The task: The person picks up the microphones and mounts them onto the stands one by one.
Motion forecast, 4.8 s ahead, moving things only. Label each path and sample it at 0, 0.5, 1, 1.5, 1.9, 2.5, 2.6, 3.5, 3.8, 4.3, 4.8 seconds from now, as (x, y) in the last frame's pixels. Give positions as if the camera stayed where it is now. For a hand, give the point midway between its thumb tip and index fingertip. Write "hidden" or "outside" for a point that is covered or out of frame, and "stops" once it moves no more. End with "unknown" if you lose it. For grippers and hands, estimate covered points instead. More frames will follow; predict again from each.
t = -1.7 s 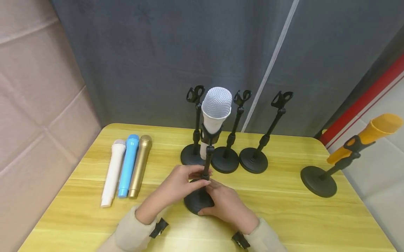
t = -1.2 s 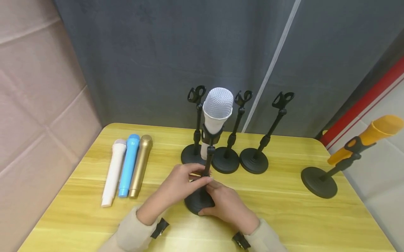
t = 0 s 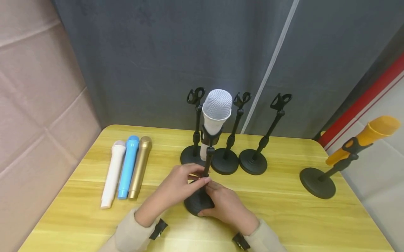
white microphone with silver mesh head: (213, 126) (213, 126) (213, 126) (208, 149) stops

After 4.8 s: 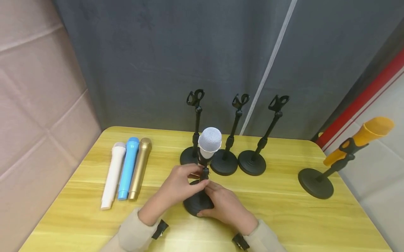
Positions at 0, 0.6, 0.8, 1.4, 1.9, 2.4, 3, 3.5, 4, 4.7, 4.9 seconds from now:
left hand: (208, 181) (209, 181) (210, 181) (210, 182) (210, 182) (209, 183) (211, 183) (210, 183) (210, 183) (205, 192) (206, 189)

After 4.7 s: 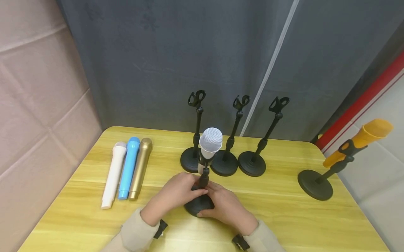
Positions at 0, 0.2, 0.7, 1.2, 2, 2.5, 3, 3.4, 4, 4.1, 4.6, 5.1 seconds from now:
white microphone with silver mesh head: (208, 150) (208, 150) (208, 150) (208, 150) (211, 151) (232, 156) (253, 156) (272, 155) (295, 151) (299, 150) (311, 145) (317, 140)
black microphone stand: (204, 182) (204, 182) (204, 181) (203, 182) (206, 182) (225, 185) (243, 186) (259, 184) (280, 179) (283, 179) (294, 172) (300, 166)
left hand: (205, 192) (207, 190) (210, 185) (204, 192) (198, 205) (215, 205) (233, 210) (250, 209) (270, 207) (274, 207) (285, 201) (290, 194)
right hand: (197, 200) (198, 200) (198, 201) (197, 201) (199, 202) (215, 207) (232, 212) (247, 210) (266, 203) (269, 201) (280, 200) (287, 194)

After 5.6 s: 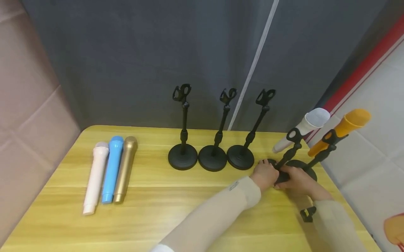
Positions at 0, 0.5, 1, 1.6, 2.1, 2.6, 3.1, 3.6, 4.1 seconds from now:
left hand: (277, 182) (264, 191) (233, 207) (161, 180) (130, 174) (126, 172) (126, 168) (130, 166) (129, 169)
right hand: (275, 182) (275, 178) (262, 177) (251, 166) (253, 151) (253, 140) (254, 133) (253, 131) (250, 128)

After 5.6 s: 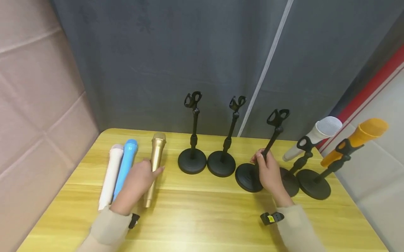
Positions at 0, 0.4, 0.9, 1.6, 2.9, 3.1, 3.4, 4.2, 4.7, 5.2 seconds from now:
gold microphone: (155, 169) (167, 168) (182, 159) (198, 142) (215, 121) (216, 121) (217, 121) (218, 123) (220, 127) (220, 127)
black microphone stand: (262, 157) (257, 164) (250, 169) (232, 173) (209, 177) stops
left hand: (156, 170) (170, 169) (185, 164) (200, 147) (226, 127) (226, 126) (226, 126) (227, 130) (224, 133) (213, 134)
right hand: (258, 155) (251, 162) (242, 168) (224, 172) (201, 178) stops

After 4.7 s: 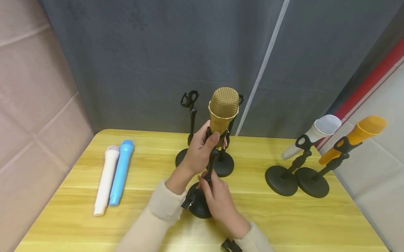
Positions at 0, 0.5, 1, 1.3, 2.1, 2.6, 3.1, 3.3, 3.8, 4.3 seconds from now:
left hand: (222, 133) (212, 135) (206, 162) (215, 180) (214, 184) stops
right hand: (199, 180) (198, 180) (199, 190) (199, 199) (200, 202) stops

